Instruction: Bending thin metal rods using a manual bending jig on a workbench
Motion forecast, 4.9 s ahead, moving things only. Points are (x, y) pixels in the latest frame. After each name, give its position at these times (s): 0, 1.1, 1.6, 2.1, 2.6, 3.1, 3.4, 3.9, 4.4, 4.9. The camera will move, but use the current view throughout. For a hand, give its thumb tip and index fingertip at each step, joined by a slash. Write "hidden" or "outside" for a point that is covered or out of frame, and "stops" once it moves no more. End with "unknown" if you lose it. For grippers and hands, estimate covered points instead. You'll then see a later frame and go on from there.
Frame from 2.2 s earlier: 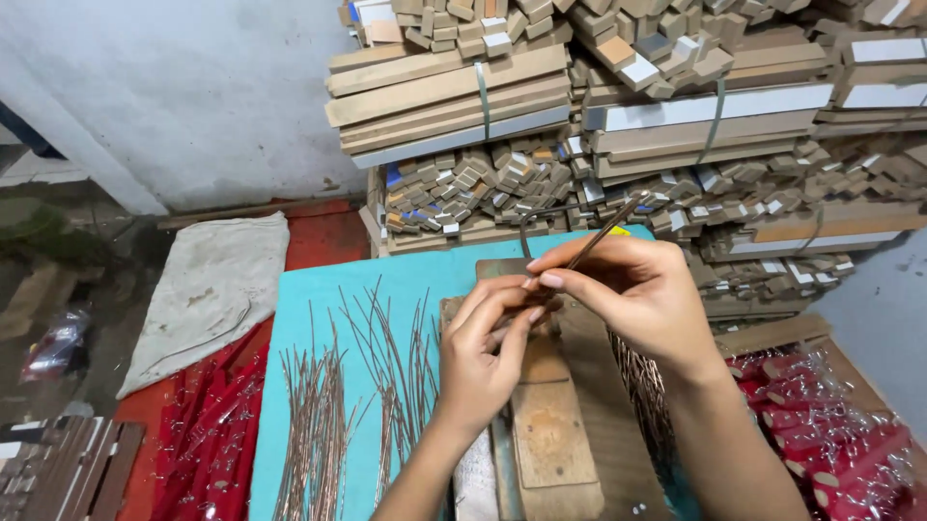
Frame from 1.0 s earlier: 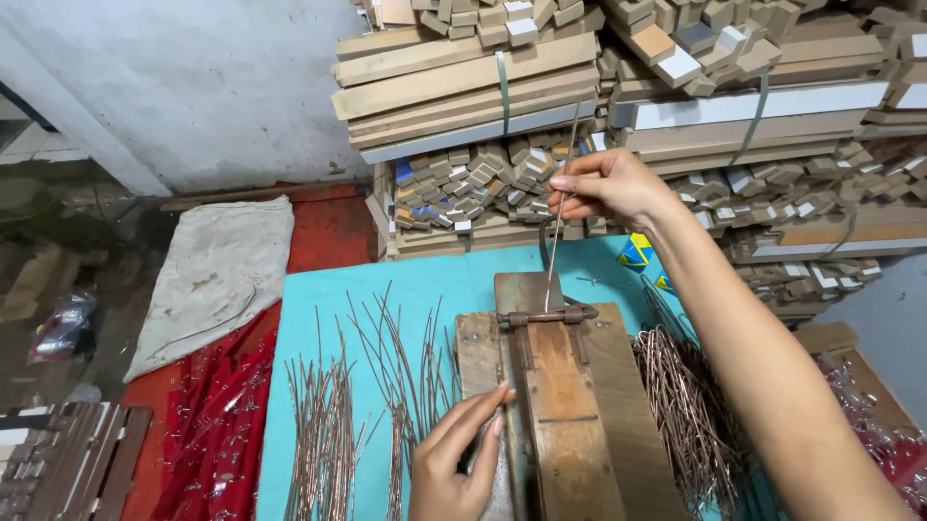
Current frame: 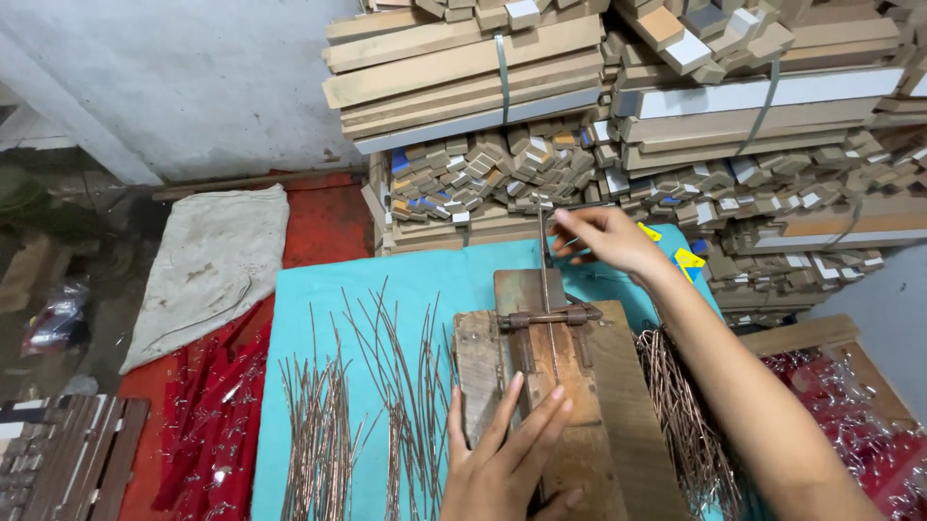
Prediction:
curved metal jig lever: (547, 219) (668, 205) (681, 329) (691, 419) (694, 208) (571, 121) (544, 217) stops
small bunch of thin copper rods: (549, 301) (549, 301) (549, 301) (549, 301) (549, 301) (549, 301) (549, 301) (572, 336) (555, 290) (708, 328)
left hand: (584, 480)/(568, 402) outside/(553, 385) (595, 519)/(535, 408) outside/(584, 421) (618, 516)/(597, 435) (614, 508)/(593, 437) (616, 498)/(591, 424) (603, 518)/(583, 428) (357, 491)/(321, 485) (341, 494)/(339, 495)
right hand: (558, 219)/(550, 237) (734, 309)/(780, 237) unknown

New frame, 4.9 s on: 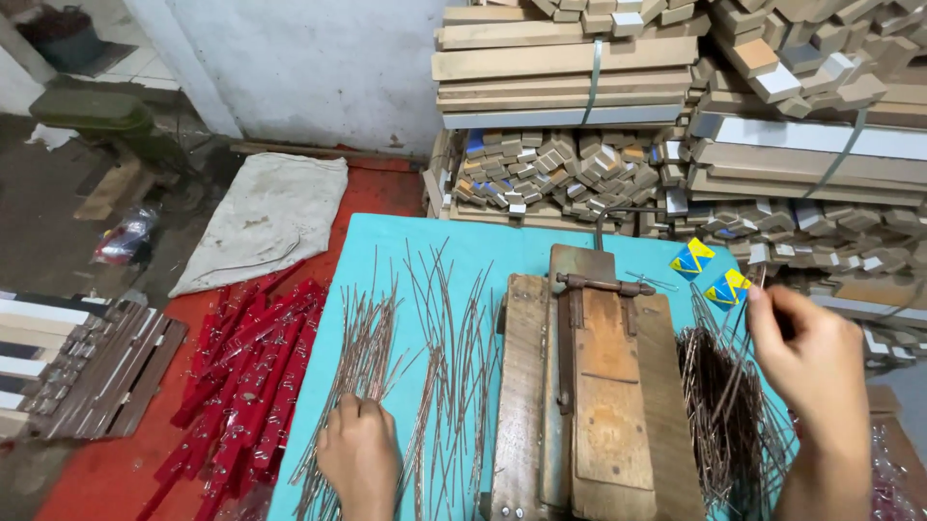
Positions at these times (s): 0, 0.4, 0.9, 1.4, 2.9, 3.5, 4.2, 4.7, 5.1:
small bunch of thin copper rods: hidden hidden hidden (368, 385) (726, 212) (628, 206) (620, 269) (612, 310) (612, 310)
left hand: (374, 408)/(373, 409) (375, 415)/(370, 406) (348, 416)/(352, 416) (360, 409)/(357, 397) (613, 312)/(623, 278) (562, 368)/(578, 343) (617, 412)/(621, 352) (633, 423)/(628, 350) (657, 461)/(618, 344)
right hand: (755, 295)/(756, 331) (726, 369)/(739, 371) (754, 376)/(764, 398) (699, 381)/(700, 377) (651, 247)/(646, 238) (616, 201)/(606, 202) (605, 272)/(590, 273) (638, 197)/(630, 215) (594, 167)/(603, 185)

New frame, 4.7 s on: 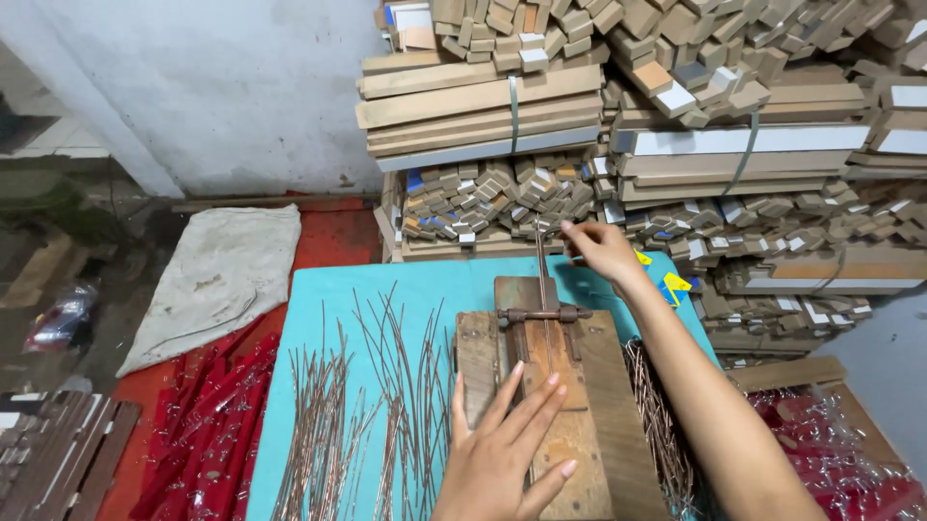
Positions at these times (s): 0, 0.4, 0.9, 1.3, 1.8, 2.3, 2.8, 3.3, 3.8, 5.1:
curved metal jig lever: (542, 237) (532, 231) (647, 192) (654, 409) (650, 257) (562, 132) (539, 237) stops
small bunch of thin copper rods: (543, 294) (543, 294) (543, 294) (543, 294) (543, 294) (543, 294) (543, 294) (536, 316) (671, 316) hidden
left hand: (578, 462)/(565, 386) (612, 492)/(555, 380) (605, 484)/(519, 371) (618, 511)/(572, 396) (602, 484)/(566, 393) (581, 452)/(554, 389) (586, 462)/(556, 387) (534, 452)/(509, 378) (396, 500)/(372, 501) (475, 387)/(479, 373)
right hand: (563, 223)/(561, 240) (521, 198)/(534, 212) (668, 247)/(678, 216) (703, 468)/(717, 471) (690, 327)/(709, 356) (543, 151)/(550, 146) (553, 304)/(524, 293) (546, 278)/(538, 281) (667, 282)/(652, 286) (563, 376)/(539, 310)

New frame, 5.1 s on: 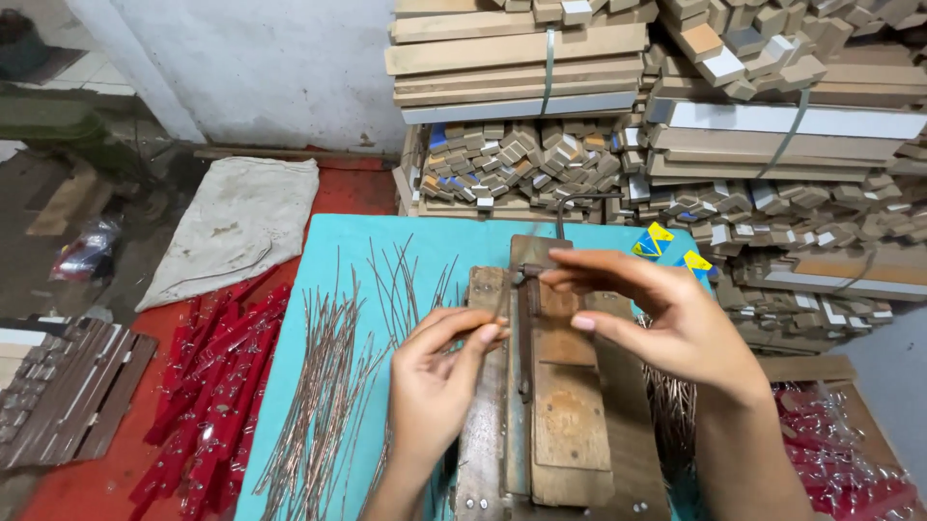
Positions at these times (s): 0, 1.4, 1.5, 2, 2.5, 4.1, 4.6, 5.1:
curved metal jig lever: (562, 203) (562, 203) (562, 203) (562, 203) (562, 203) (677, 375) (705, 235) (609, 88)
small bunch of thin copper rods: (501, 304) (621, 144) (606, 154) (558, 247) (560, 309) stops
left hand: (489, 333)/(494, 321) (539, 322)/(544, 289) (528, 339)/(537, 307) (528, 374)/(538, 339) (569, 399)/(568, 335) (605, 485)/(566, 349) (598, 463)/(560, 345) (595, 460)/(556, 345)
right hand: (579, 326)/(562, 260) (607, 166)/(600, 159) (597, 169)/(588, 164) (556, 248)/(545, 248) (568, 233)/(570, 239) (698, 462)/(700, 468) (768, 371)/(742, 393) (586, 117)/(618, 86)

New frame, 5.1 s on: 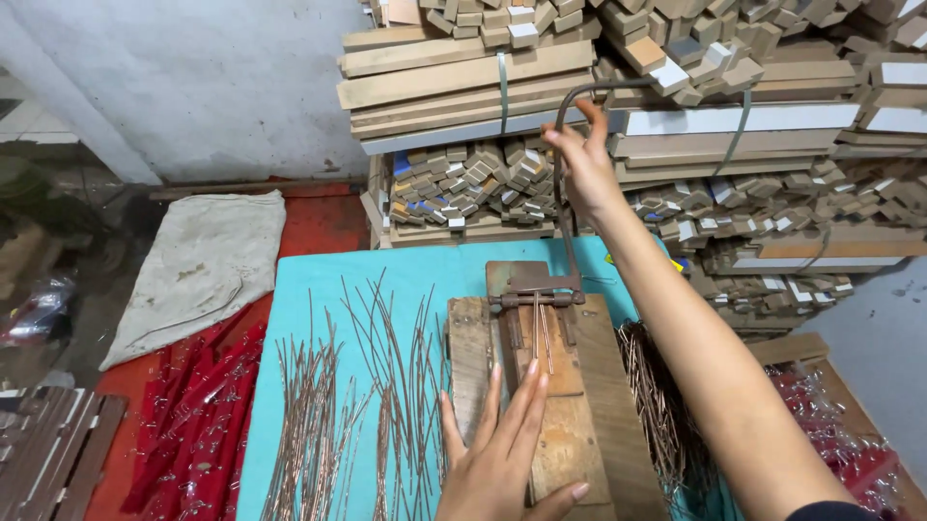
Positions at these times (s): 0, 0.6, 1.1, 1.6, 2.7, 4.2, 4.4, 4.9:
curved metal jig lever: (565, 104) (531, 217) stops
small bunch of thin copper rods: (542, 333) (539, 331) (544, 254) (659, 355) hidden hidden hidden hidden
small bunch of thin copper rods: hidden hidden hidden hidden (292, 444) (665, 319) (651, 320) (610, 335)
left hand: (593, 485)/(541, 376) (591, 480)/(538, 373) (535, 460)/(514, 368) (312, 454)/(278, 447) (293, 463)/(294, 466) (587, 361)/(573, 348) (583, 365)/(576, 349) (560, 376)/(558, 359)
right hand: (545, 135)/(574, 100) (541, 296)/(524, 294) (571, 215)/(567, 218) (654, 334)/(640, 330) (666, 395)/(654, 371) (622, 329)/(593, 321) (598, 341)/(572, 321) (578, 354)/(561, 330)

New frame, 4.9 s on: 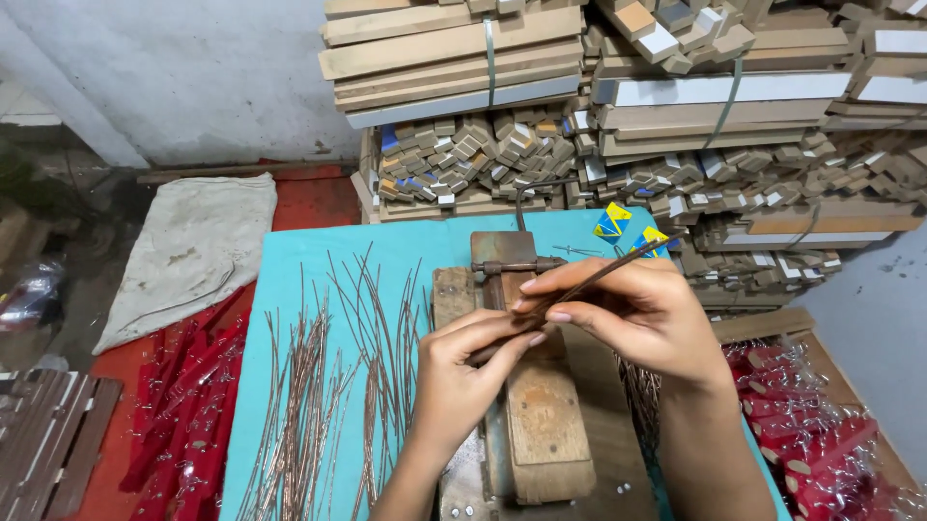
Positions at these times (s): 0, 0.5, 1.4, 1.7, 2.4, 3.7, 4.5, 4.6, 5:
curved metal jig lever: (520, 191) (520, 191) (520, 191) (520, 191) (520, 191) (638, 328) (605, 52) (595, 11) (517, 184)
small bunch of thin copper rods: (579, 287) (556, 145) (523, 178) (514, 210) (517, 300) stops
left hand: (539, 339)/(537, 323) (509, 319)/(505, 277) (476, 359)/(484, 331) (474, 357)/(484, 325) (540, 392)/(534, 328) (577, 464)/(521, 350) (564, 449)/(528, 350) stops
right hand: (554, 313)/(538, 291) (554, 136)/(545, 132) (524, 168)/(519, 169) (511, 184)/(506, 186) (536, 165)/(534, 181) (640, 440)/(642, 461) outside/(606, 72) (569, 3)/(567, 56) (512, 202)/(495, 180)

